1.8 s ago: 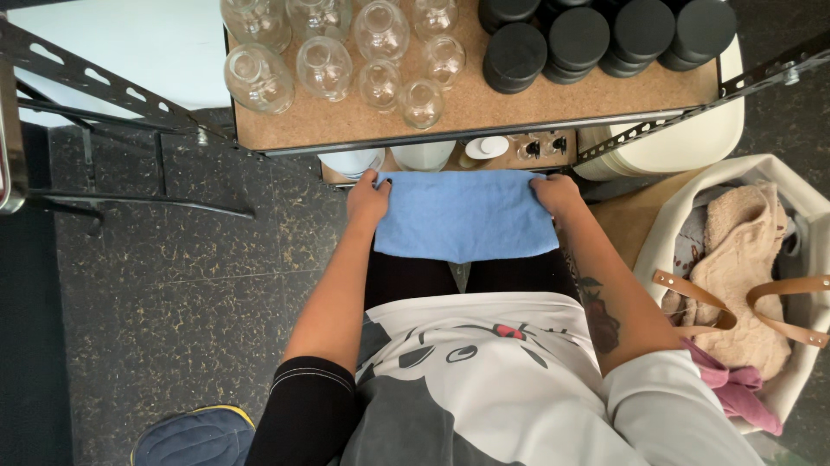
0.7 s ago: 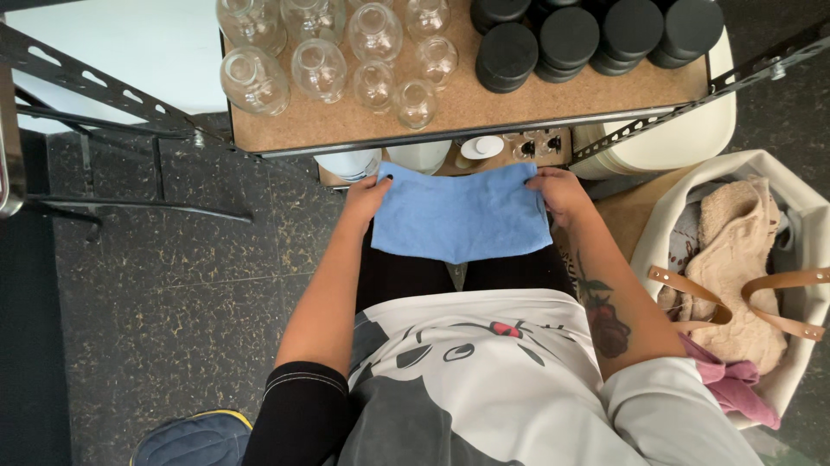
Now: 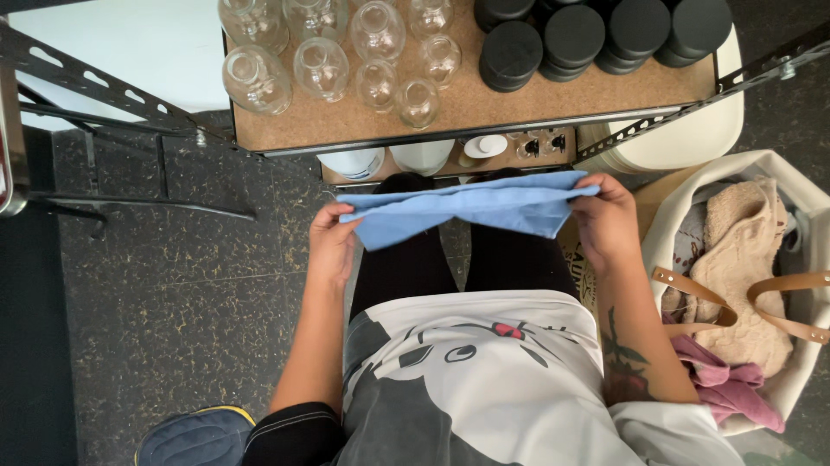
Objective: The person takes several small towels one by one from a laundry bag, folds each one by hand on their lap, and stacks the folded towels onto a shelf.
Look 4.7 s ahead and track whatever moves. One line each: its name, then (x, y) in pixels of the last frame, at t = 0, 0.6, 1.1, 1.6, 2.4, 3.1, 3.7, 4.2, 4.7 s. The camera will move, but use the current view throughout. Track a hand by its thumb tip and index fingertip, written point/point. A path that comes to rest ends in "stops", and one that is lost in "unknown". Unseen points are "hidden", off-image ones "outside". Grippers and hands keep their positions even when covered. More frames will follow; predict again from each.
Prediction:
blue towel with gold stripes: (463, 206) (479, 208) (472, 206) (479, 213) (465, 244) stops
left hand: (365, 216)/(352, 206) (342, 211)/(331, 209) (337, 208)/(313, 197) (345, 224)/(340, 217) (374, 219)/(370, 219) (374, 265)/(366, 260) (383, 226)/(374, 236) (378, 230)/(374, 239) (389, 217)/(388, 217)
right hand: (569, 204)/(576, 186) (619, 196)/(629, 194) (609, 202)/(634, 163) (610, 209)/(625, 195) (550, 208)/(562, 204) (555, 254)/(567, 251) (523, 231)/(529, 211) (485, 241)/(493, 210) (489, 236)/(494, 208)

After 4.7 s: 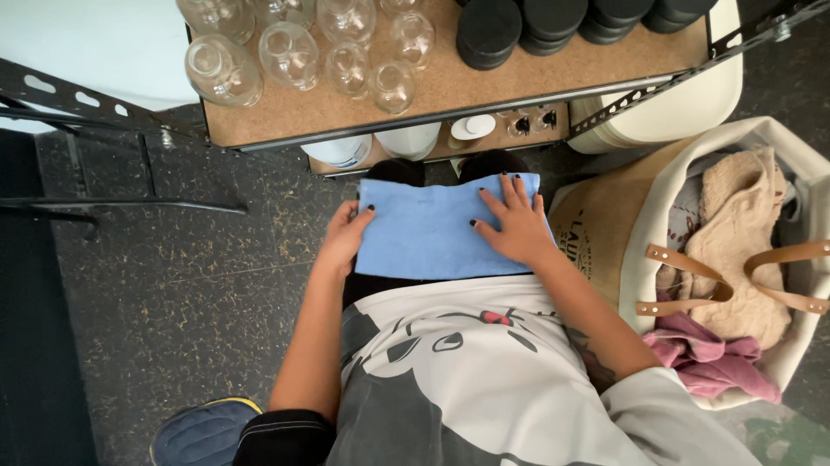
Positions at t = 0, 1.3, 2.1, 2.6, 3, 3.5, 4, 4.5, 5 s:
blue towel with gold stripes: (447, 230) (504, 227) (506, 229) (497, 230) (500, 228) (504, 227) (508, 225) (502, 221) (483, 201)
left hand: (372, 209)/(372, 208) (474, 236)/(476, 206) (487, 244)/(485, 208) (487, 246)/(485, 209) (491, 256)/(491, 217) (492, 258)/(493, 220) (489, 254)/(489, 219) (484, 248)/(483, 217) (455, 208)/(468, 210)
right hand: (476, 223)/(481, 193) (532, 208)/(534, 195) (541, 214)/(552, 191) (499, 210)/(498, 181) (512, 216)/(521, 189) (533, 217)/(557, 197) (532, 250)/(535, 238) (520, 238)/(521, 225) (509, 201)/(504, 193)

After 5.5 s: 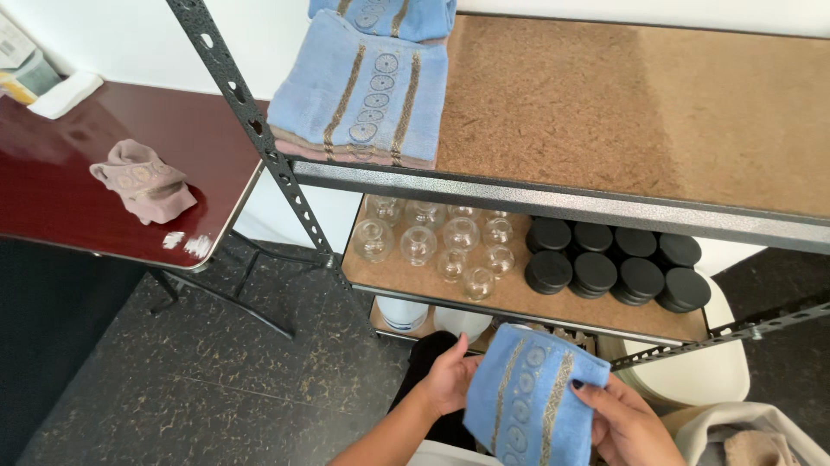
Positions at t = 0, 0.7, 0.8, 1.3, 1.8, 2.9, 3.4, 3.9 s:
blue towel with gold stripes: (533, 395) (527, 379) (524, 370) (495, 315) (447, 213) (389, 52) (391, 71) (384, 87)
left hand: (465, 335)/(503, 365) (474, 352)/(492, 328) (468, 345)/(486, 319) (434, 294)/(454, 267) (380, 181)/(384, 142) outside (324, 1)/(312, 10) (312, 71)/(316, 4)
right hand: (576, 388)/(566, 371) (593, 378)/(581, 356) (591, 370)/(579, 347) (568, 311)/(556, 287) (525, 199)/(518, 176) (470, 22)/(451, 10) (454, 44)/(439, 28) (446, 71)/(436, 49)

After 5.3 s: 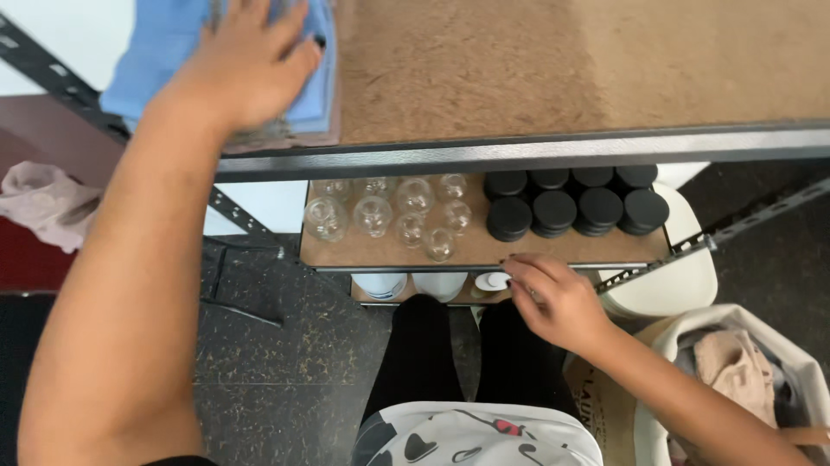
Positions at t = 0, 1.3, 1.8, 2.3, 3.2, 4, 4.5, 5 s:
pink towel with white tag: hidden outside outside outside outside hidden hidden (764, 415)
left hand: (329, 52)/(318, 8) (445, 348)/(444, 339) stops
right hand: (515, 283)/(504, 266) (593, 396)/(593, 392) outside outside outside unknown

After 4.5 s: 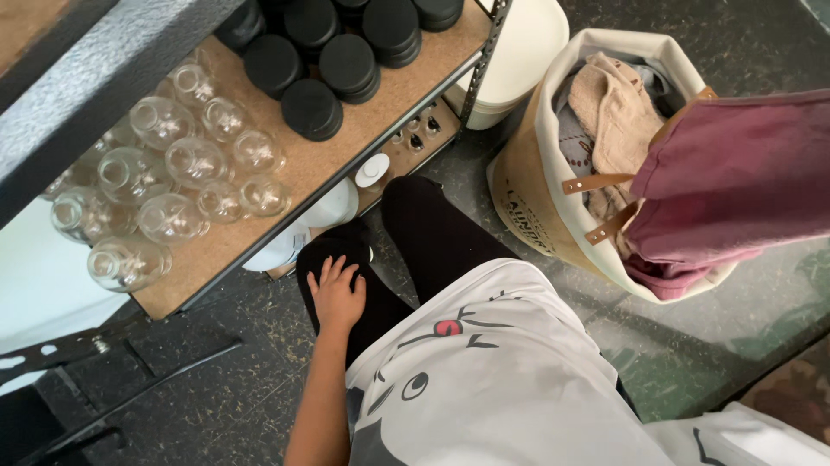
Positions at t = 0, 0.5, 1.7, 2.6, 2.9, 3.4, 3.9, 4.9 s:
pink towel with white tag: hidden (633, 146) (296, 328) (262, 333) (261, 319) (291, 291) (317, 317) (340, 322)
left hand: (361, 276)/(357, 266) (359, 273)/(356, 264) (214, 354)/(231, 333) (32, 442)/(81, 397) (12, 437)/(47, 400) (33, 431)/(48, 407) outside/(100, 453) (189, 404)/(192, 396)

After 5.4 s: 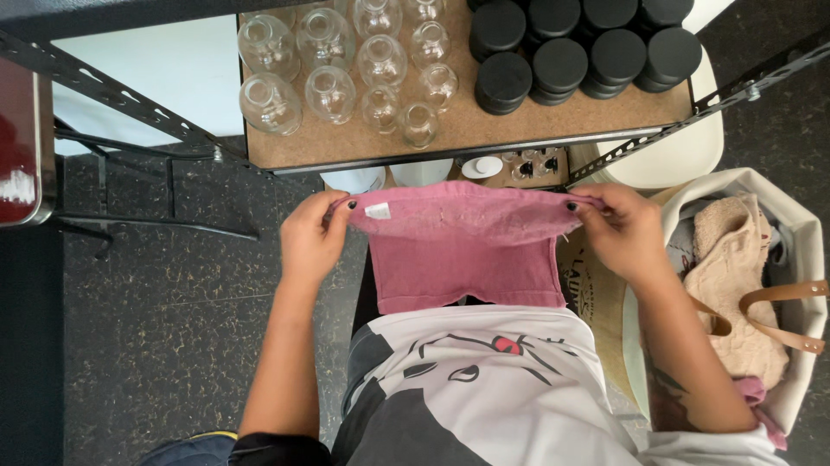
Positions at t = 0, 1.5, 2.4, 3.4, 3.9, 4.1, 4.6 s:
pink towel with white tag: (464, 243) (461, 249) (468, 251) (468, 270) (470, 254) (470, 251) (467, 245)
left hand: (350, 202)/(348, 198) (395, 325)/(405, 299) (375, 318)/(387, 313) (380, 296)/(386, 296) (389, 229)/(390, 220) (390, 220)/(390, 212) (389, 207)/(386, 204)
right hand: (578, 206)/(569, 193) (545, 310)/(532, 287) (602, 300)/(579, 290) (570, 283)/(561, 283) (550, 220)/(543, 215) (546, 212)/(540, 206) (539, 208)/(534, 203)

